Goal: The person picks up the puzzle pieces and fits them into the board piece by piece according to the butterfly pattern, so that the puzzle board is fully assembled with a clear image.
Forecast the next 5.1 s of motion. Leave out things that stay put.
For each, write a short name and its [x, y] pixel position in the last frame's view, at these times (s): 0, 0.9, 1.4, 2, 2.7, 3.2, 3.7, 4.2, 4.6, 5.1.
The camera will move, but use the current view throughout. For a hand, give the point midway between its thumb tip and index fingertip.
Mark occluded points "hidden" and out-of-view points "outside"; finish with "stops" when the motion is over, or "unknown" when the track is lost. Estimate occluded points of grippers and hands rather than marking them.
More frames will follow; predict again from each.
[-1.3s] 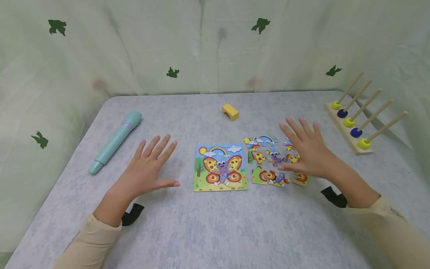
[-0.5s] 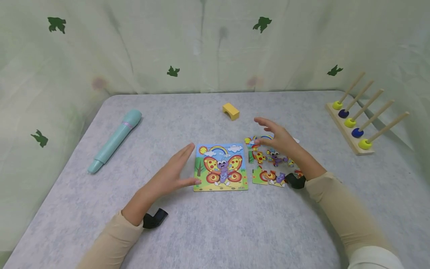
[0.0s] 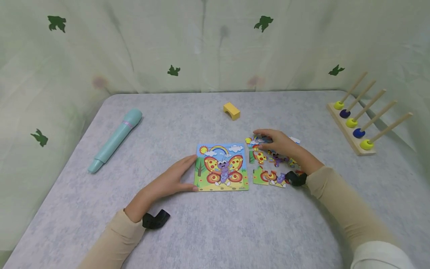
sun puzzle piece: [252, 142] [238, 138] [208, 154] [206, 152] stops
rainbow puzzle piece: [268, 140] [268, 140] [268, 140] [268, 140] [268, 140] [268, 140] [268, 140] [266, 140] [265, 134] [238, 138]
right hand: [249, 139] [234, 138] [207, 156] [202, 154] [216, 141] [264, 128] [266, 134] [266, 139] [264, 135] [238, 140]

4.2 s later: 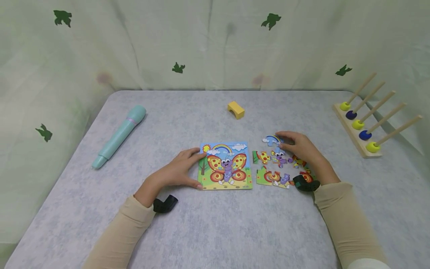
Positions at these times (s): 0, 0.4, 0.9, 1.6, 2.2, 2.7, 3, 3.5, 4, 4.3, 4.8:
rainbow puzzle piece: [271, 140] [270, 134] [244, 137] [222, 151] stops
cloud puzzle piece: [298, 144] [298, 144] [298, 144] [298, 144] [298, 144] [298, 144] [298, 144] [298, 144] [297, 144] [298, 145] [288, 134]
right hand: [270, 139] [268, 135] [243, 140] [220, 152] [219, 153] [249, 135] [283, 129] [293, 137] [293, 144] [293, 144] [284, 135]

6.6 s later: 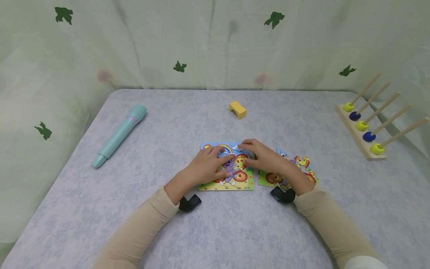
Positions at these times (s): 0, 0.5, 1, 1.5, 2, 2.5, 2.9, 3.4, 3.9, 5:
tree and wing puzzle piece: [263, 158] [263, 158] [263, 158] [263, 156] [243, 152] [211, 163] stops
left hand: [227, 164] [204, 159] unknown
right hand: [234, 152] [254, 151] [258, 157] [257, 157] [238, 154] [208, 164] [206, 165] [206, 166] [216, 156] [274, 155]

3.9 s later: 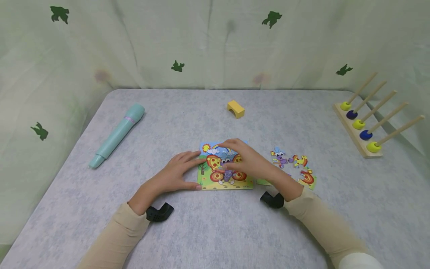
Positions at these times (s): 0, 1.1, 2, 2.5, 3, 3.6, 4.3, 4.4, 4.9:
butterfly face puzzle piece: [280, 157] [280, 157] [283, 158] [279, 153] [244, 156] [228, 163] stops
right hand: [215, 156] [272, 154] [274, 157] [271, 154] [238, 155] [220, 162] [217, 163] [217, 162] [225, 157]

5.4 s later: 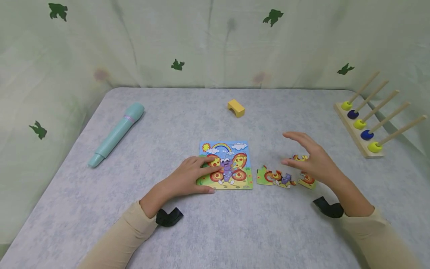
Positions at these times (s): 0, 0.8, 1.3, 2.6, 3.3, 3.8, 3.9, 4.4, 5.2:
yellow wing puzzle piece: [300, 158] [300, 158] [299, 160] [241, 162] stops
left hand: [212, 179] [212, 179] [212, 179] [213, 179] [220, 176] [220, 176] [219, 176] [196, 171] unknown
right hand: [275, 149] [289, 157] [288, 161] [230, 163] [225, 164] [228, 166] [231, 164] [258, 166] [258, 175]

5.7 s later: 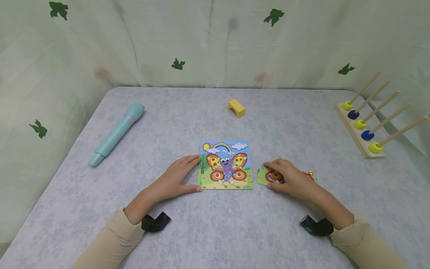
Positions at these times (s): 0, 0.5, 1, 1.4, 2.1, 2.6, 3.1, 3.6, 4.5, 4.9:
grass and wing puzzle piece: [266, 176] [255, 169] [218, 171] [210, 176] stops
butterfly body puzzle piece: [284, 180] [284, 180] [284, 180] [284, 180] [284, 180] [284, 180] [284, 180] [284, 180] [282, 181] [268, 172]
right hand: [259, 175] [250, 168] [213, 169] [203, 174] [203, 175] [217, 166] [269, 165] [275, 175] [273, 182] [260, 174]

